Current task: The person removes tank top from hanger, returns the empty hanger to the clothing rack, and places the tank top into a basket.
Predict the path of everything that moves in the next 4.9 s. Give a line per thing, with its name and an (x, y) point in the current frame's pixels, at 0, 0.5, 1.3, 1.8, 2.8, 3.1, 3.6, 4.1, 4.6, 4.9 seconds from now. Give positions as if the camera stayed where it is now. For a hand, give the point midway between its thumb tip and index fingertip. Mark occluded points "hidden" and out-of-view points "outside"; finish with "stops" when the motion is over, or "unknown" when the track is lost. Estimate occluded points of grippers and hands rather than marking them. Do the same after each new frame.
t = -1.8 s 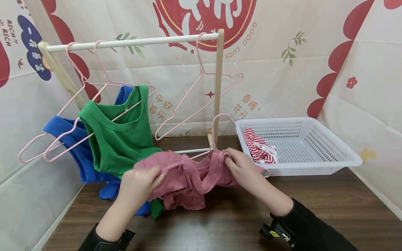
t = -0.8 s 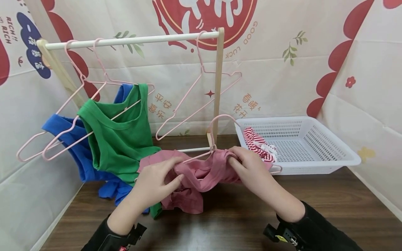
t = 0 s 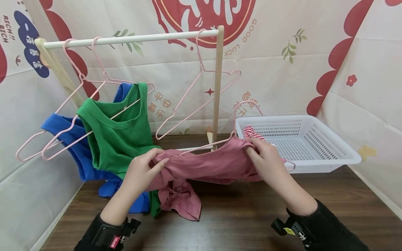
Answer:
pink tank top: (202, 168) (201, 167) (200, 167) (199, 168) (199, 172) (197, 171) stops
pink wire hanger: (227, 147) (230, 146) (232, 145) (232, 143) (219, 147) (216, 145) (211, 148) (204, 149) (191, 143) (179, 139)
left hand: (173, 157) (166, 157) (159, 161) (158, 160) (172, 154) (170, 152) (144, 143) (146, 156) (125, 153) (111, 153)
right hand: (251, 147) (254, 145) (256, 147) (254, 146) (240, 149) (236, 148) (232, 148) (228, 146) (228, 143) (229, 141)

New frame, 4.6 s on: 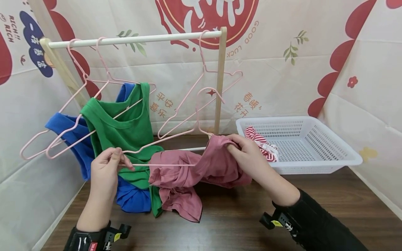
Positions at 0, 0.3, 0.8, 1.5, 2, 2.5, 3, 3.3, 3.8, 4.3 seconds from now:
pink wire hanger: (193, 144) (182, 139) (170, 136) (157, 129) (158, 132) (159, 130) (166, 132) (164, 128) (139, 111) (120, 102)
left hand: (128, 153) (114, 153) (96, 153) (90, 154) (91, 155) (92, 155) (99, 156) (94, 156) (71, 158) (60, 158)
right hand: (230, 143) (231, 142) (237, 135) (248, 129) (241, 136) (230, 147) (231, 151) (238, 146) (239, 154) (235, 159)

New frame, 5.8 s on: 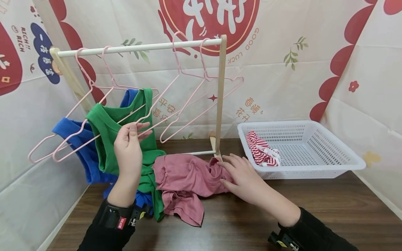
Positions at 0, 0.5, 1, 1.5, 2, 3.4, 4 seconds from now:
pink tank top: (190, 179) (190, 179) (190, 179) (190, 179) (190, 179) (195, 179) (204, 167)
pink wire hanger: (180, 91) (188, 95) (189, 96) stops
left hand: (144, 124) (149, 123) (149, 122) (141, 126) (155, 147) (181, 172) (184, 171)
right hand: (226, 171) (226, 170) (225, 169) (221, 170) (207, 179) (207, 187) (222, 156)

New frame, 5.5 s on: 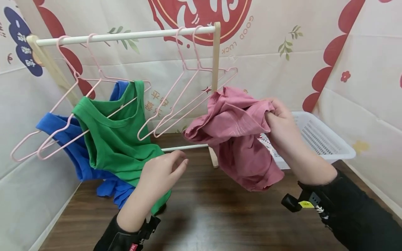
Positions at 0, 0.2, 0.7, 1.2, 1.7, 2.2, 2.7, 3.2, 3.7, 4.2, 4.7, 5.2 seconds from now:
pink tank top: (240, 134) (247, 126) (267, 103) (279, 99) (270, 114) (265, 122) (260, 131) (261, 131) (270, 129) stops
left hand: (193, 160) (198, 158) (209, 153) (214, 152) (212, 155) (211, 155) (210, 156) (208, 156) (204, 158) (195, 148) (159, 132) (114, 123)
right hand: (266, 108) (276, 98) (305, 73) (312, 71) (296, 91) (287, 103) (277, 120) (274, 137) (272, 135) (247, 134) (235, 136) (230, 141)

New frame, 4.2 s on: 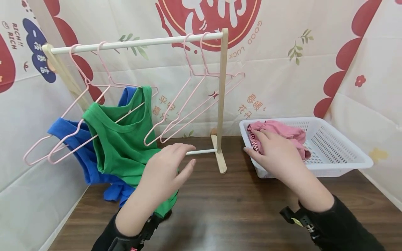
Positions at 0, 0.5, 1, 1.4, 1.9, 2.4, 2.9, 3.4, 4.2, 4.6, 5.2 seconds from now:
green tank top: (127, 144) (127, 144) (127, 144) (127, 144) (127, 144) (127, 144) (127, 144) (139, 142) (145, 143) (144, 142) (153, 147)
pink wire hanger: (109, 106) (109, 106) (109, 106) (109, 106) (112, 106) (113, 106) (114, 105) (119, 102) (127, 99) (130, 94) (136, 101)
left hand: (201, 155) (165, 138) (122, 129) (93, 128) (86, 132) (88, 142) (89, 139) (92, 136) (97, 137) (96, 133) (100, 142)
right hand: (255, 140) (242, 142) (238, 148) (237, 150) (236, 151) (236, 152) (236, 153) (235, 153) (236, 154) (237, 155) (242, 153)

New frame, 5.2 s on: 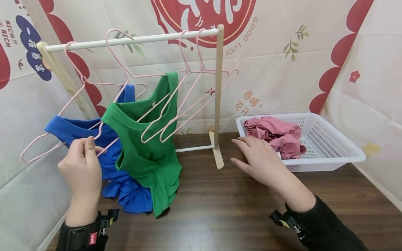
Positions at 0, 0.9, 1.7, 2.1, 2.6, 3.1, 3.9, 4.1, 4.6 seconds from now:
green tank top: (148, 144) (157, 153) (160, 157) (164, 161) (171, 168) (177, 174) (185, 178) (185, 177) (188, 173)
pink wire hanger: (133, 99) (148, 117) (153, 130) (166, 137) (176, 146) (185, 155) (196, 162) (198, 161) (200, 150)
left hand: (97, 140) (116, 152) (120, 160) (127, 165) (138, 168) (144, 169) (152, 170) (153, 167) (158, 162)
right hand: (239, 150) (241, 151) (238, 151) (236, 150) (231, 148) (233, 154) (243, 166) (245, 165) (252, 152)

